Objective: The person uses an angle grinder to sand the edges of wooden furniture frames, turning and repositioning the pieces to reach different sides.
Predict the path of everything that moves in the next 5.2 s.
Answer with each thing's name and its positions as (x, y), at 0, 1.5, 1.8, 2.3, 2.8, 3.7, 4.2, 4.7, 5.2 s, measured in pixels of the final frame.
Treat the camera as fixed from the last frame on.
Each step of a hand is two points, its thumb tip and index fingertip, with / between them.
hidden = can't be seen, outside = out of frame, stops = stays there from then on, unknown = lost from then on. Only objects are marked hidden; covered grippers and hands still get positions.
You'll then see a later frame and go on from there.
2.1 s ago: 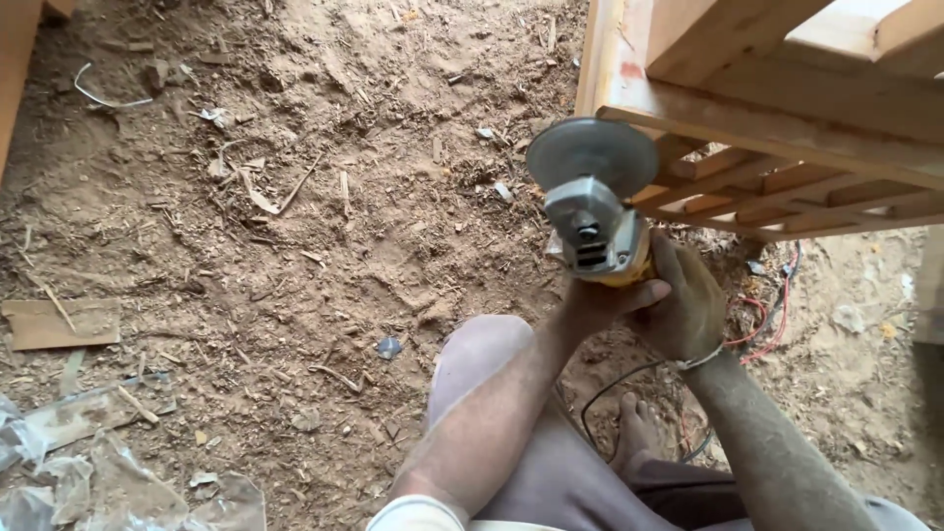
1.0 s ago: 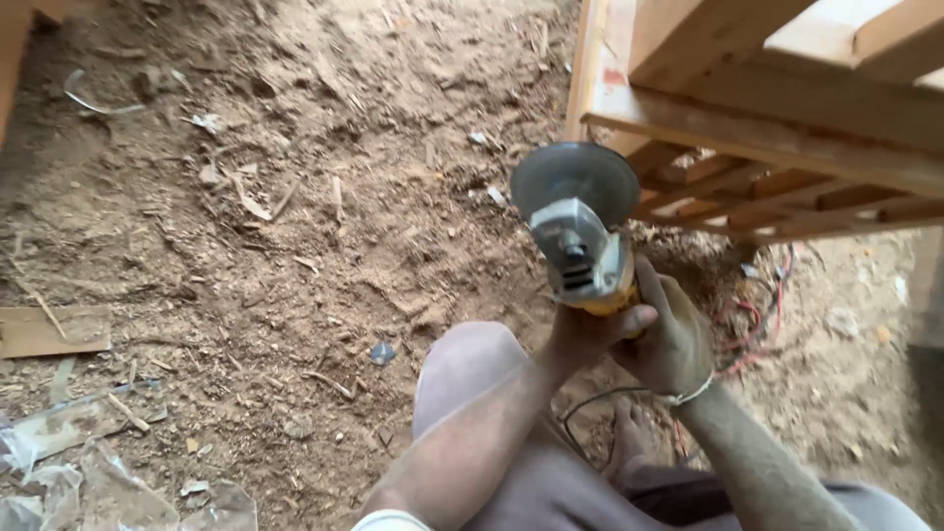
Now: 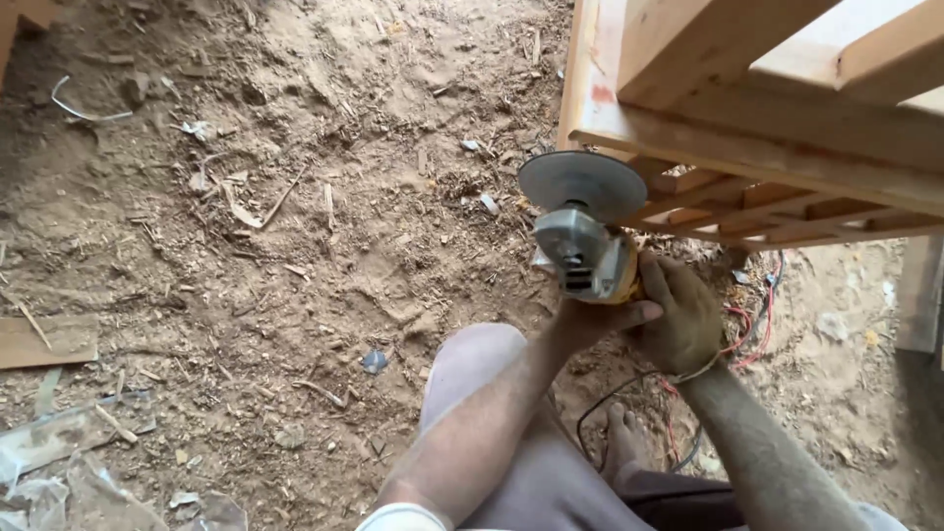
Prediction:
yellow angle grinder: (596, 271) (826, 339) (671, 304) (853, 331) outside outside outside stops
left hand: (653, 316)/(638, 256) (872, 394)/(830, 318) (717, 351)/(704, 312) (912, 382)/(886, 338) outside (916, 410)/(921, 332) (914, 415)/(937, 326) (907, 413)/(936, 338) (930, 420)/(941, 343)
right hand: (625, 297)/(643, 251) (735, 376)/(808, 333) (644, 373)/(727, 292) (790, 381)/(884, 323) (886, 395)/outside outside outside outside outside

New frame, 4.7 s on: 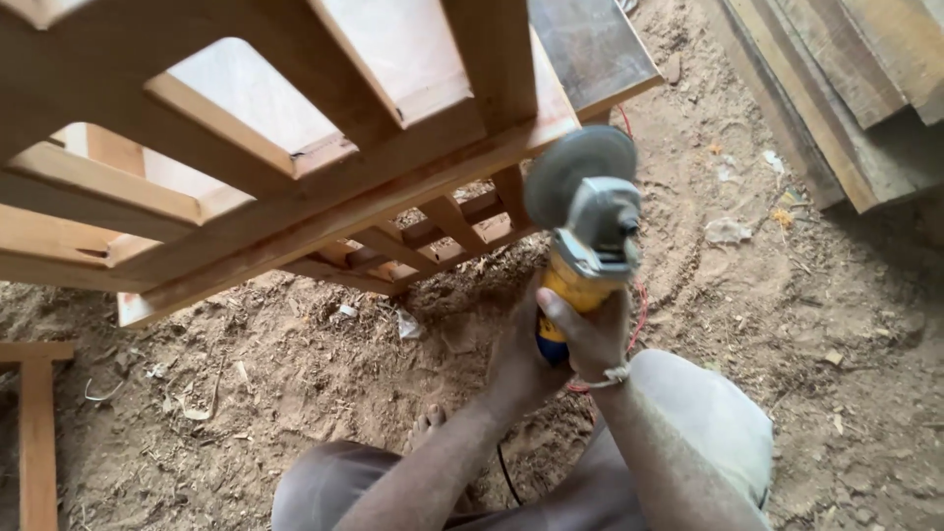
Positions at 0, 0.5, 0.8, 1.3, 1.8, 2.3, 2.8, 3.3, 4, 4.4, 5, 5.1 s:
yellow angle grinder: (584, 276) (571, 275) (574, 274) (565, 268) (572, 275) (581, 285) (563, 266) (571, 259) (531, 271) (503, 305) (563, 259) (571, 266)
left hand: (587, 349)/(554, 274) (591, 350)/(549, 279) (585, 357)/(546, 284) (579, 351)/(540, 281) (588, 369)/(534, 272) (590, 361)/(557, 281) (580, 363)/(526, 278) (569, 353)/(520, 268) (517, 330)/(484, 266) (474, 387)/(437, 298) (480, 360)/(498, 254) (474, 361)/(512, 255)
right hand: (542, 294)/(570, 253) (534, 293)/(567, 252) (534, 296)/(562, 258) (523, 292)/(561, 247) (538, 294)/(570, 253) (543, 298)/(571, 264) (528, 285)/(564, 246) (538, 279)/(562, 242) (510, 283)/(520, 247) (495, 327)/(487, 288) (569, 264)/(534, 256) (585, 268)/(544, 257)

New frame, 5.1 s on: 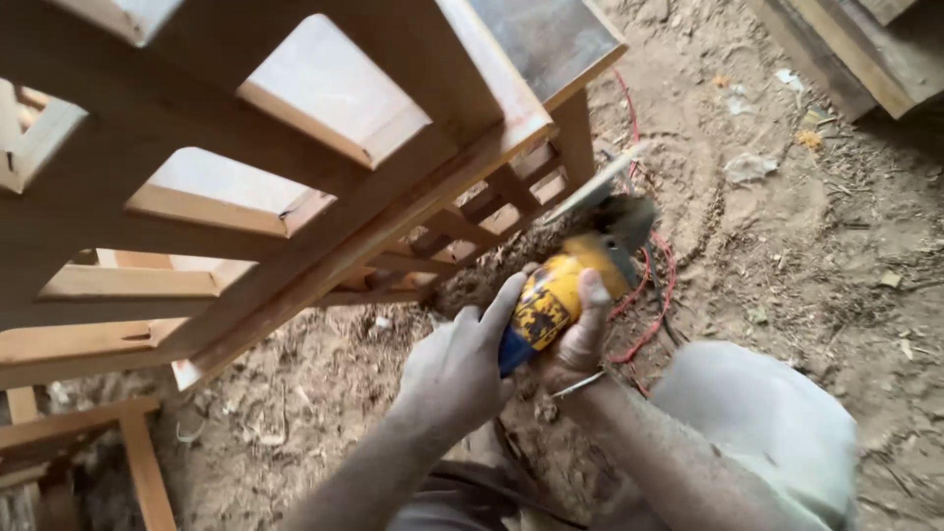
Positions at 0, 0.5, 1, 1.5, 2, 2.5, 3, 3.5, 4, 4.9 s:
yellow angle grinder: (580, 273) (514, 251) (507, 251) (524, 270) (513, 254) (512, 256) (538, 264) (527, 247) (539, 251) (531, 251)
left hand: (500, 386)/(517, 274) (443, 358)/(450, 257) (449, 367)/(449, 253) (453, 376)/(457, 275) (455, 364)/(440, 266) (460, 367)/(437, 275) (475, 370)/(466, 264) (475, 358)/(460, 279) (481, 361)/(465, 269) (480, 364)/(465, 275)
right hand: (593, 274)/(552, 265) (517, 259)/(482, 249) (504, 259)/(484, 240) (523, 271)/(497, 255) (494, 262)/(492, 250) (488, 257)/(493, 244) (531, 281)/(529, 246) (508, 262)/(511, 241) (522, 265)/(519, 241) (504, 272)/(517, 236)

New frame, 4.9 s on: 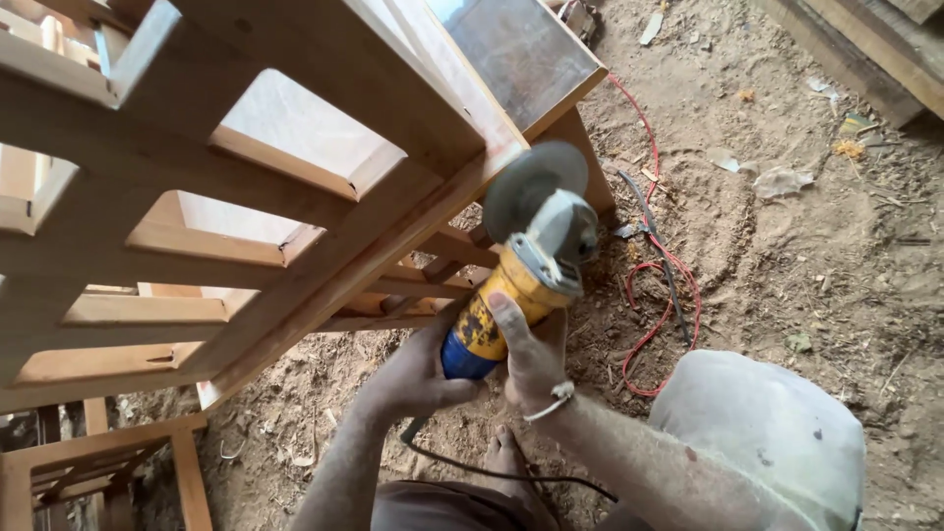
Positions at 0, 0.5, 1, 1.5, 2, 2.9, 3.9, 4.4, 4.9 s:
yellow angle grinder: (528, 280) (537, 297) (506, 291) (513, 286) (517, 296) (494, 282) (498, 289) (500, 297) (507, 312)
left hand: (478, 394)/(468, 304) (469, 402)/(472, 309) (454, 418)/(444, 302) (465, 416)/(453, 293) (469, 419)/(460, 302) (452, 393)/(434, 284) (461, 387)/(446, 304) (472, 402)/(462, 327) (456, 409)/(440, 315)
right hand: (495, 301)/(515, 265) (547, 307)/(500, 300) (508, 297)/(471, 290) (516, 291)/(482, 287) (510, 305)/(483, 298) (468, 300)/(473, 276) (469, 305)/(486, 271) (464, 317)/(493, 279) (499, 318)/(490, 295)

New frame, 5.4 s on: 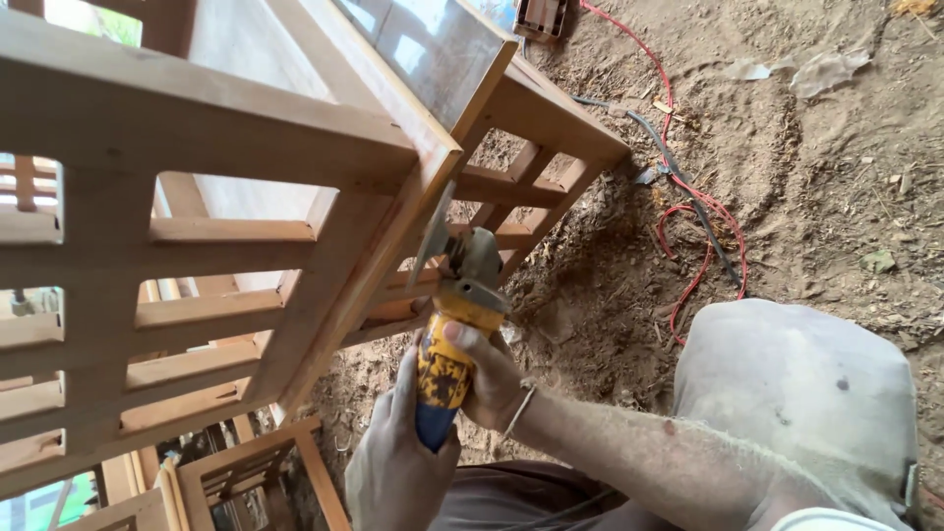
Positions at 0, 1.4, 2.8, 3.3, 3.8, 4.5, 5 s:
yellow angle grinder: (463, 313) (461, 309) (468, 287) (467, 308) (457, 329) (492, 336) (576, 273)
left hand: (446, 434)/(404, 339) (439, 410)/(408, 317) (450, 375)/(411, 296) (446, 401)/(409, 324) (442, 447)/(397, 359) (484, 448)/(430, 363) (626, 393)/(528, 304)
right hand: (448, 333)/(433, 316) (434, 325)/(440, 296) (434, 315)/(441, 281) (441, 341)/(436, 305) (443, 365)/(417, 344) (479, 376)/(463, 355) (546, 331)/(552, 269)

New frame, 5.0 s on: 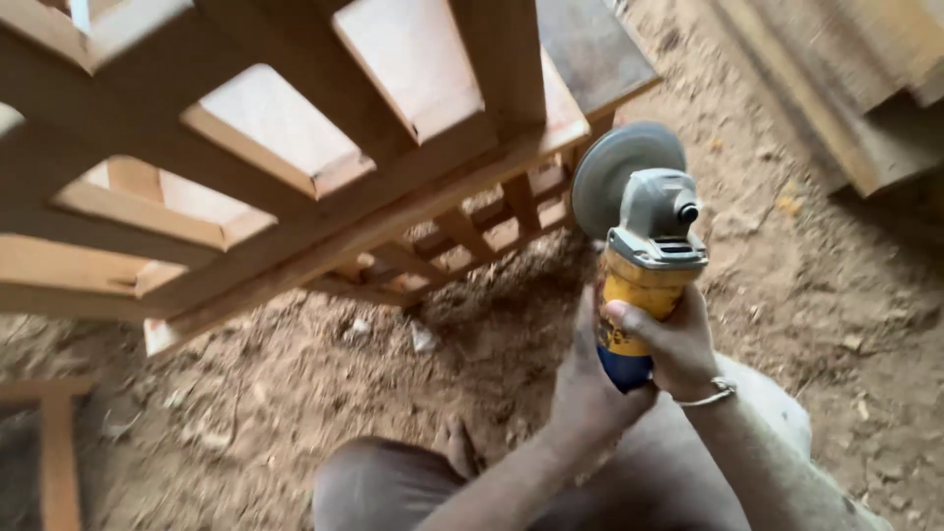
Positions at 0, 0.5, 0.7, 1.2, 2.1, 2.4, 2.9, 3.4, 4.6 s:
yellow angle grinder: (649, 271) (583, 293) (676, 250) (579, 282) (237, 436) (293, 387) (188, 445) (368, 355) (809, 125)
left hand: (650, 386)/(580, 288) (646, 380)/(576, 307) (716, 359)/(624, 276) (651, 389)/(541, 322) (349, 438)/(285, 424) (402, 427)/(327, 409) (304, 476)/(226, 468) (470, 423)/(396, 380) (403, 275)/(356, 218)
right hand: (610, 312)/(620, 263) (566, 322)/(584, 266) (651, 284)/(643, 258) (563, 319)/(563, 273) (226, 476)/(241, 412) (295, 437)/(313, 376) (181, 492)/(214, 428) (364, 402)/(381, 336) (781, 180)/(797, 120)

